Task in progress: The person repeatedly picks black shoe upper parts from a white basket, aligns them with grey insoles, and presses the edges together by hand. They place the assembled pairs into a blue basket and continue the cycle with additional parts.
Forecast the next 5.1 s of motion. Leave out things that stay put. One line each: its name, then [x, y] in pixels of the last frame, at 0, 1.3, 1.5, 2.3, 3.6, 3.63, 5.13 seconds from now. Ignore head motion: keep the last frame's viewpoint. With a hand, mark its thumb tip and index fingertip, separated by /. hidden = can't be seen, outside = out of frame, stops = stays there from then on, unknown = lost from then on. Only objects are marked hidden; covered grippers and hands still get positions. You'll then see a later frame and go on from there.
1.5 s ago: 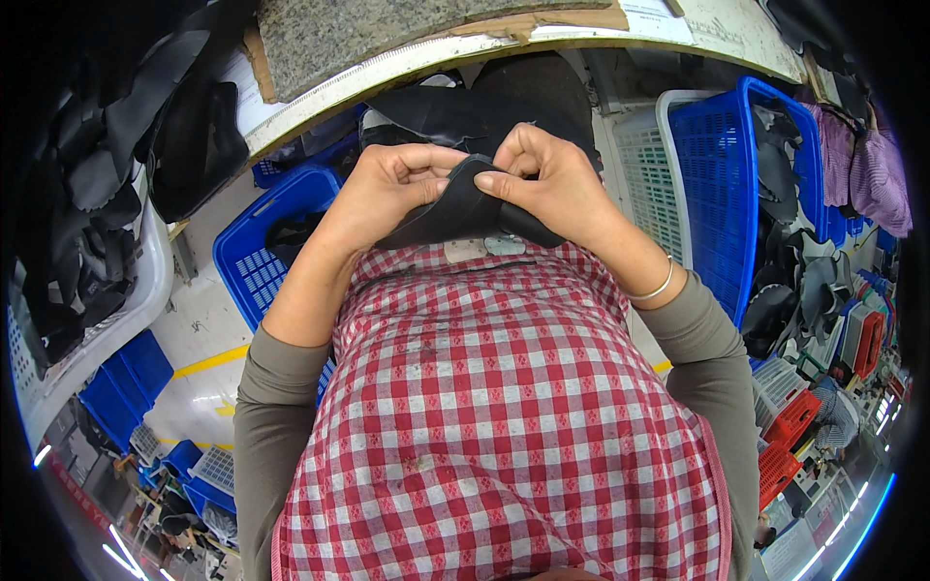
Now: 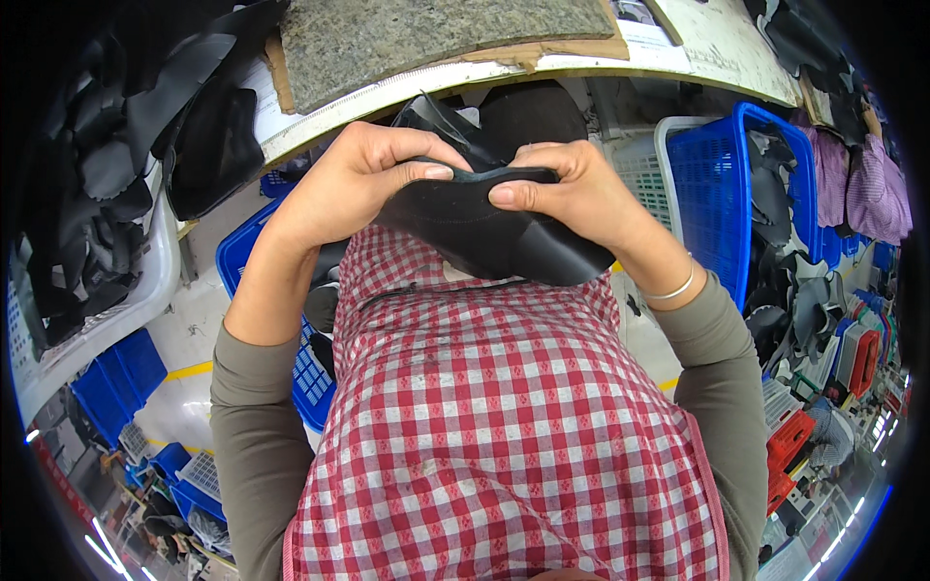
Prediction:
black leather shoe upper with grey lining: [487, 215] [481, 219] [477, 221] [488, 218] [368, 214] [372, 228] [420, 174]
left hand: [445, 178]/[463, 176] [428, 198]/[404, 121] [432, 189]/[417, 149] [439, 181]/[425, 177] [244, 128]/[272, 133] [188, 128]/[223, 143] [343, 137]/[339, 138]
right hand: [492, 204]/[493, 201] [452, 200]/[484, 170] [455, 199]/[484, 171] [479, 197]/[502, 187] [520, 109]/[498, 71] [531, 95]/[507, 45] [530, 200]/[518, 173]

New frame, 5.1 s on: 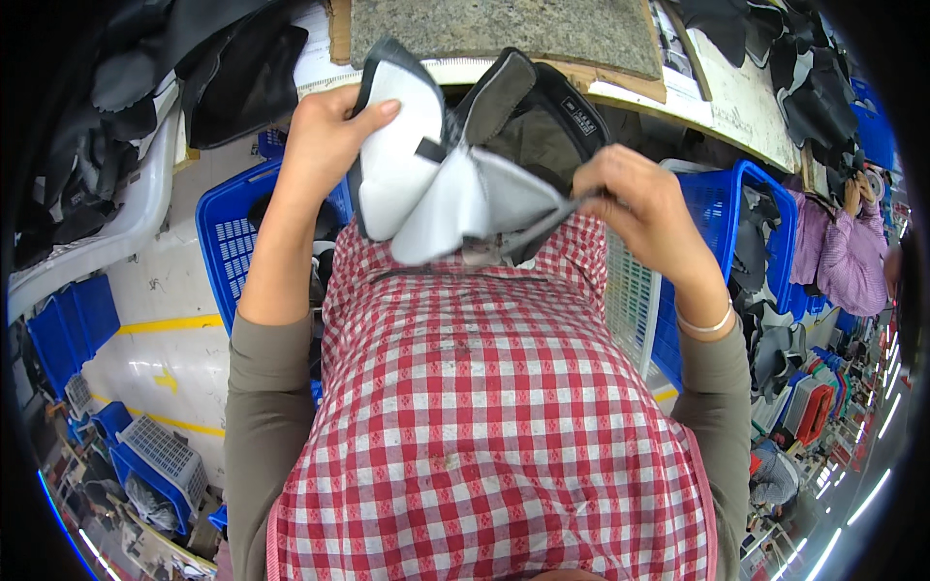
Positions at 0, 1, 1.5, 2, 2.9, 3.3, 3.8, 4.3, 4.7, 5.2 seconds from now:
black leather shoe upper with grey lining: [472, 160] [483, 167] [513, 164] [511, 164] [504, 177] [493, 177] [495, 186] [495, 192] stops
left hand: [396, 102]/[385, 103] [434, 249]/[456, 219] [506, 223]/[510, 206] [496, 144]/[490, 112] [474, 183]/[455, 167] [489, 139]/[492, 120] [446, 207]/[464, 188] [488, 162]/[493, 159] [476, 168]/[491, 158] [476, 174]/[492, 160]
right hand: [577, 209]/[577, 183] [581, 251]/[574, 216] [576, 220]/[579, 195] [532, 185]/[539, 166] [603, 81]/[580, 73] [506, 189]/[515, 180] [502, 183]/[505, 165] [520, 188]/[523, 172] [509, 172]/[523, 153] [507, 172]/[523, 154]

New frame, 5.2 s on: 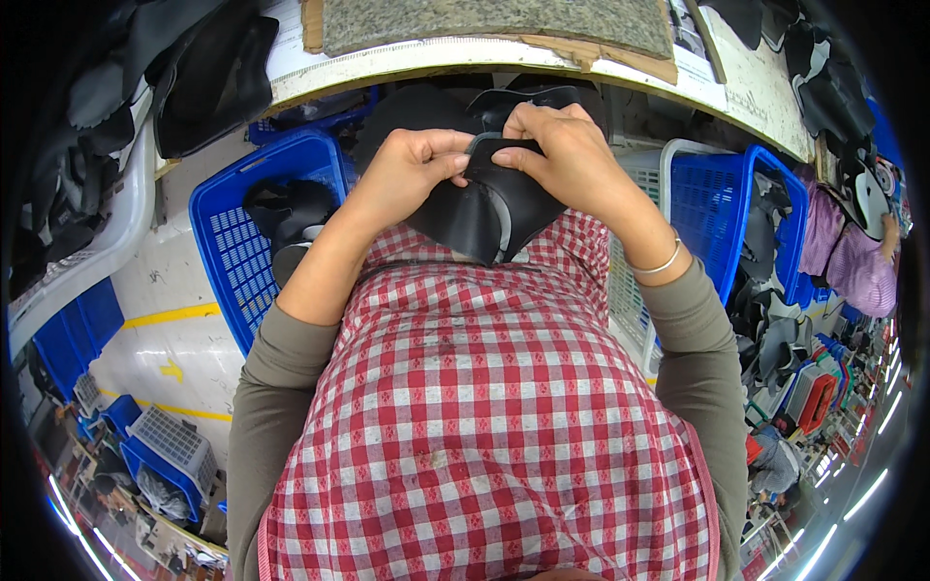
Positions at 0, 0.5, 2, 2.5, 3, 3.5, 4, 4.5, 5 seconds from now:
black leather shoe upper with grey lining: [487, 186] [492, 179] [498, 184] [488, 187] outside outside outside stops
large blue plastic basket: [269, 225] [269, 225] [269, 225] [269, 225] [269, 225] [269, 225] [230, 284] [224, 287] [260, 294]
left hand: [468, 161]/[486, 145] [462, 172]/[472, 155] [506, 154]/[510, 145] [515, 165]/[521, 150] [358, 203]/[356, 191] [369, 271]/[357, 265] [382, 267]/[378, 269] [383, 271]/[380, 270] [389, 311]/[378, 301]
right hand: [502, 158]/[519, 138] [525, 165]/[536, 137] [521, 160]/[545, 146] [533, 167]/[542, 150] unknown

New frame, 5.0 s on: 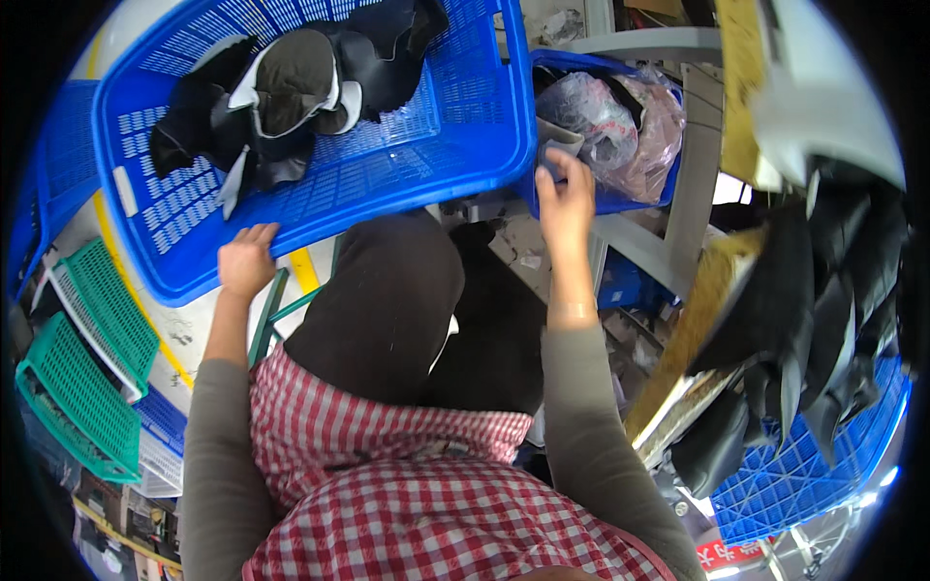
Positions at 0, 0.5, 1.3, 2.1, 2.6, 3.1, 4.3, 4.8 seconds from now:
large blue plastic basket: [312, 131] [384, 113] [393, 143] [401, 159] [406, 140] [409, 138] [403, 140] [401, 159]
crumpled translucent plastic bag: [596, 123] [596, 123] [592, 133] [631, 139] [607, 117] [607, 117] [654, 147] [648, 146]
brown cloth with red trim: hidden hidden hidden hidden [556, 121] [564, 158] stops
left hand: [264, 248]/[273, 227] [246, 251]/[253, 222] [225, 258]/[238, 226] [211, 265]/[221, 232] [226, 259]/[229, 230] [229, 257]/[231, 231] [232, 258]/[229, 234] [247, 256]/[232, 233]
right hand: [544, 175]/[551, 164] [564, 180]/[563, 181] [530, 152]/[531, 149] [592, 139]/[589, 135] [561, 105]/[578, 79] [568, 180]/[578, 164] [590, 104]/[584, 117] [576, 127]/[582, 126]

